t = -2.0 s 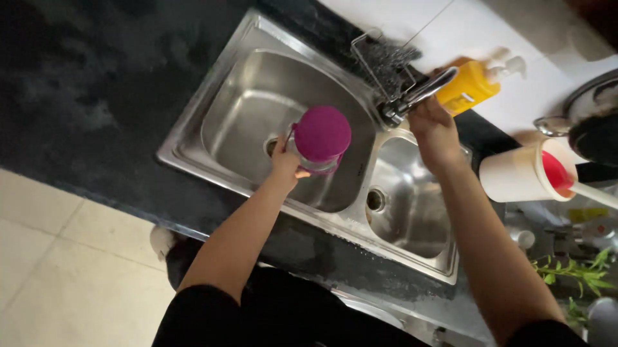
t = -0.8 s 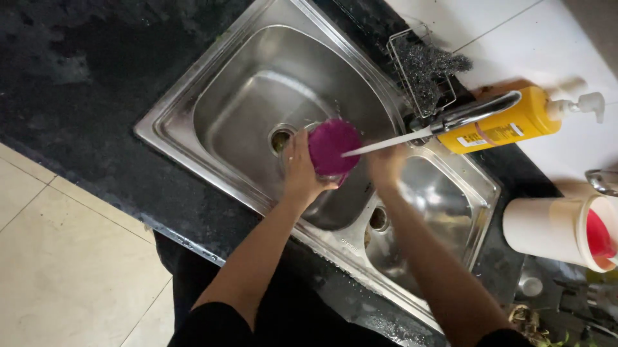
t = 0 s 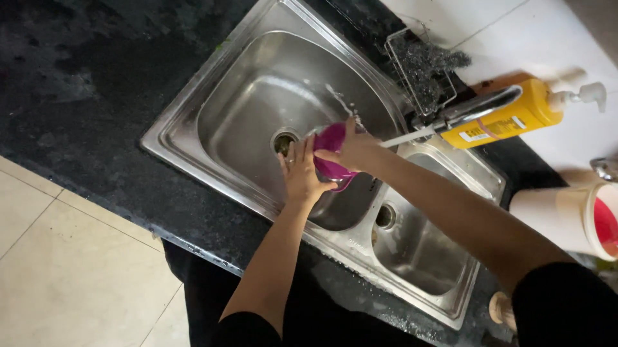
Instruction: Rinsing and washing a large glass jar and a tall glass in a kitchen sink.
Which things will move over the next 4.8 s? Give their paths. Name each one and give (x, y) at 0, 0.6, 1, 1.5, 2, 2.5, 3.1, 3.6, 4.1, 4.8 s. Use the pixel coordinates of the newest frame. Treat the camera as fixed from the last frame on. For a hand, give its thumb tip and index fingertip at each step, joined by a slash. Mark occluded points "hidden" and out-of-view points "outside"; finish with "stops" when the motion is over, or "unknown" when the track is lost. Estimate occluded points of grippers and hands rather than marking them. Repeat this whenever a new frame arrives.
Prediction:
large clear glass jar: (319, 162) (339, 151) (380, 174) stops
magenta plastic lid: (335, 149) (374, 149) (377, 134) (390, 157) (417, 144) (403, 133) (412, 142) (421, 151) (408, 123) (427, 150)
left hand: (335, 188)/(312, 136) (333, 171)/(311, 133) (347, 156)/(337, 132) (380, 145)/(366, 146) (413, 156)/(394, 153) (372, 107)/(373, 107) (368, 116)/(368, 125) (390, 113)/(394, 132) (401, 120)/(393, 93) (361, 126)/(362, 141)
right hand: (318, 153)/(353, 116) (374, 181)/(371, 115) (388, 166)/(389, 151) (383, 162)/(377, 161) (413, 135)/(409, 140) (410, 94)/(389, 92) (396, 127)/(408, 127) (376, 143)/(374, 134) (414, 105)/(388, 118) (388, 164)/(391, 155)

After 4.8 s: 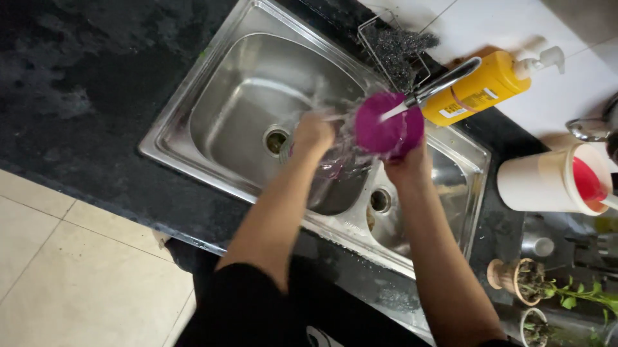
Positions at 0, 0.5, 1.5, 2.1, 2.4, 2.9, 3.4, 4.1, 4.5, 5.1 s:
large clear glass jar: (326, 154) (313, 148) (314, 145) (316, 149) (290, 136) (292, 140) (283, 136) (298, 136) (291, 133) (287, 118)
magenta plastic lid: (388, 123) (246, 50) (155, 53) stops
left hand: (334, 113)/(338, 128) (253, 76)/(246, 61) (304, 156)/(298, 150) (314, 159)/(315, 152) (300, 142)/(291, 153) (325, 154)/(314, 134) (324, 154)/(311, 133) (324, 145)/(315, 131) (322, 156)/(306, 135) (332, 186)/(317, 151)
right hand: (363, 147)/(366, 138) (326, 150)/(324, 146) (337, 172)/(342, 172) (327, 136)/(329, 138) (323, 158)/(316, 154) (318, 145)/(318, 145) (323, 135)/(322, 141) (337, 136)/(331, 140) (325, 130)/(322, 130) (301, 131)/(306, 131)

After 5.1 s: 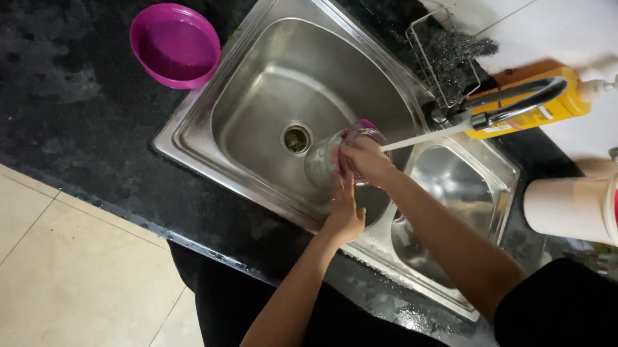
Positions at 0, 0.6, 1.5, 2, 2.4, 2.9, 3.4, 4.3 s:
large clear glass jar: (340, 157) (320, 164) (305, 156) (342, 163) (332, 157) (322, 154) (338, 167) (357, 142)
chrome faucet with lever: (444, 116) (444, 116) (444, 116) (444, 116) (444, 116) (426, 130) (430, 148) (430, 148)
left hand: (362, 212)/(348, 173) (307, 172)/(280, 158) (310, 186)/(320, 152) (328, 198)/(317, 164) (337, 184)/(341, 171) (342, 177)/(334, 173) (310, 129)/(311, 152) (293, 135)/(306, 147)
right hand: (331, 149)/(336, 148) (373, 160)/(356, 167) (352, 171)/(332, 176) (331, 185)/(344, 180) (398, 169)/(392, 159) (432, 137)/(424, 137) (390, 172)/(389, 172) (422, 148)/(422, 138)

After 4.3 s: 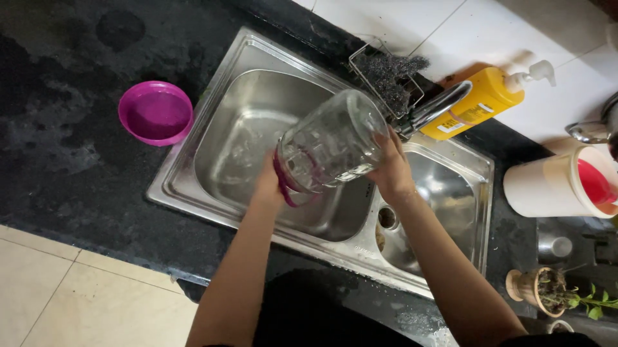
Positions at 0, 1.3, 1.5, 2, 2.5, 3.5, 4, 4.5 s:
large clear glass jar: (330, 145) (272, 214) (288, 159) stops
left hand: (268, 149)/(283, 158) (169, 285)/(161, 287) outside outside outside outside outside outside/(220, 344)
right hand: (380, 135)/(384, 127) (277, 220)/(267, 216) (152, 299)/(149, 280) outside unknown

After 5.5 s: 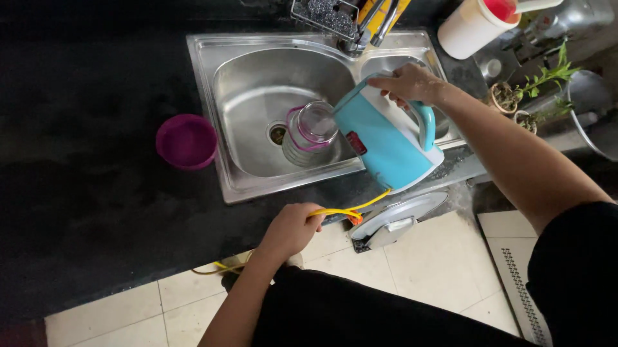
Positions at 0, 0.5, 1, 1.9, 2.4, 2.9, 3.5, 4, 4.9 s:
magenta plastic lid: (186, 142) (186, 142) (186, 142) (186, 142) (186, 142) (186, 142) (149, 116) (227, 132) (346, 148)
turquoise electric kettle: (388, 135) (385, 121) (384, 123) (366, 154) outside outside (168, 32) stops
yellow power cord with orange plug: (323, 212) (325, 206) (324, 212) (278, 241) outside outside outside outside hidden
left hand: (319, 218)/(322, 224) (320, 213)/(324, 217) (319, 217)/(324, 220) (279, 243)/(277, 235) outside outside outside (105, 239)/(90, 216) (351, 153)/(328, 140)
right hand: (371, 85)/(387, 100) (359, 71)/(379, 85) (350, 70)/(371, 85) (395, 113)/(397, 141) (155, 198)/(176, 197) outside (143, 160)/(142, 132) (243, 138)/(239, 133) (348, 175)/(351, 115)

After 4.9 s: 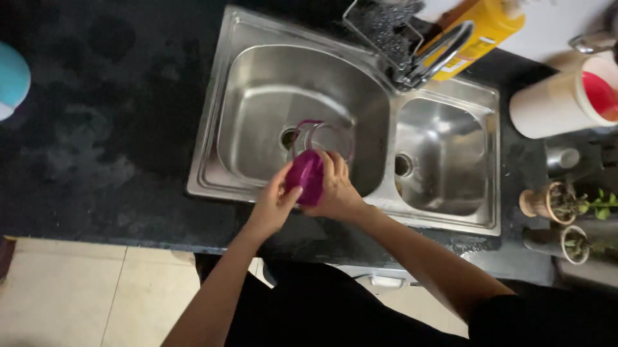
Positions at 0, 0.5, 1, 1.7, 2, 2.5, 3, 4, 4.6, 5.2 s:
large clear glass jar: (323, 147) (323, 147) (311, 154) (308, 152) (312, 152) (308, 151) (309, 152) (313, 151) (304, 152) (310, 153)
magenta plastic lid: (306, 177) (329, 145) (328, 144) (328, 143) (336, 142) (330, 142) (329, 141) (332, 139) (324, 136) (344, 139)
left hand: (304, 189)/(288, 166) (269, 198)/(272, 181) (318, 171)/(298, 147) (316, 170)/(298, 151) (315, 168)/(299, 149) (321, 169)/(296, 151) (323, 169)/(299, 152) (324, 165)/(302, 149) (286, 154)/(282, 146) (281, 147)/(290, 157)
right hand: (301, 208)/(317, 145) (346, 172)/(313, 121) (347, 168)/(306, 129) (339, 163)/(304, 138) (297, 131)/(331, 101) (352, 159)/(309, 138) (348, 161)/(307, 130) (337, 159)/(314, 120) (317, 161)/(311, 114) (316, 137)/(347, 115)

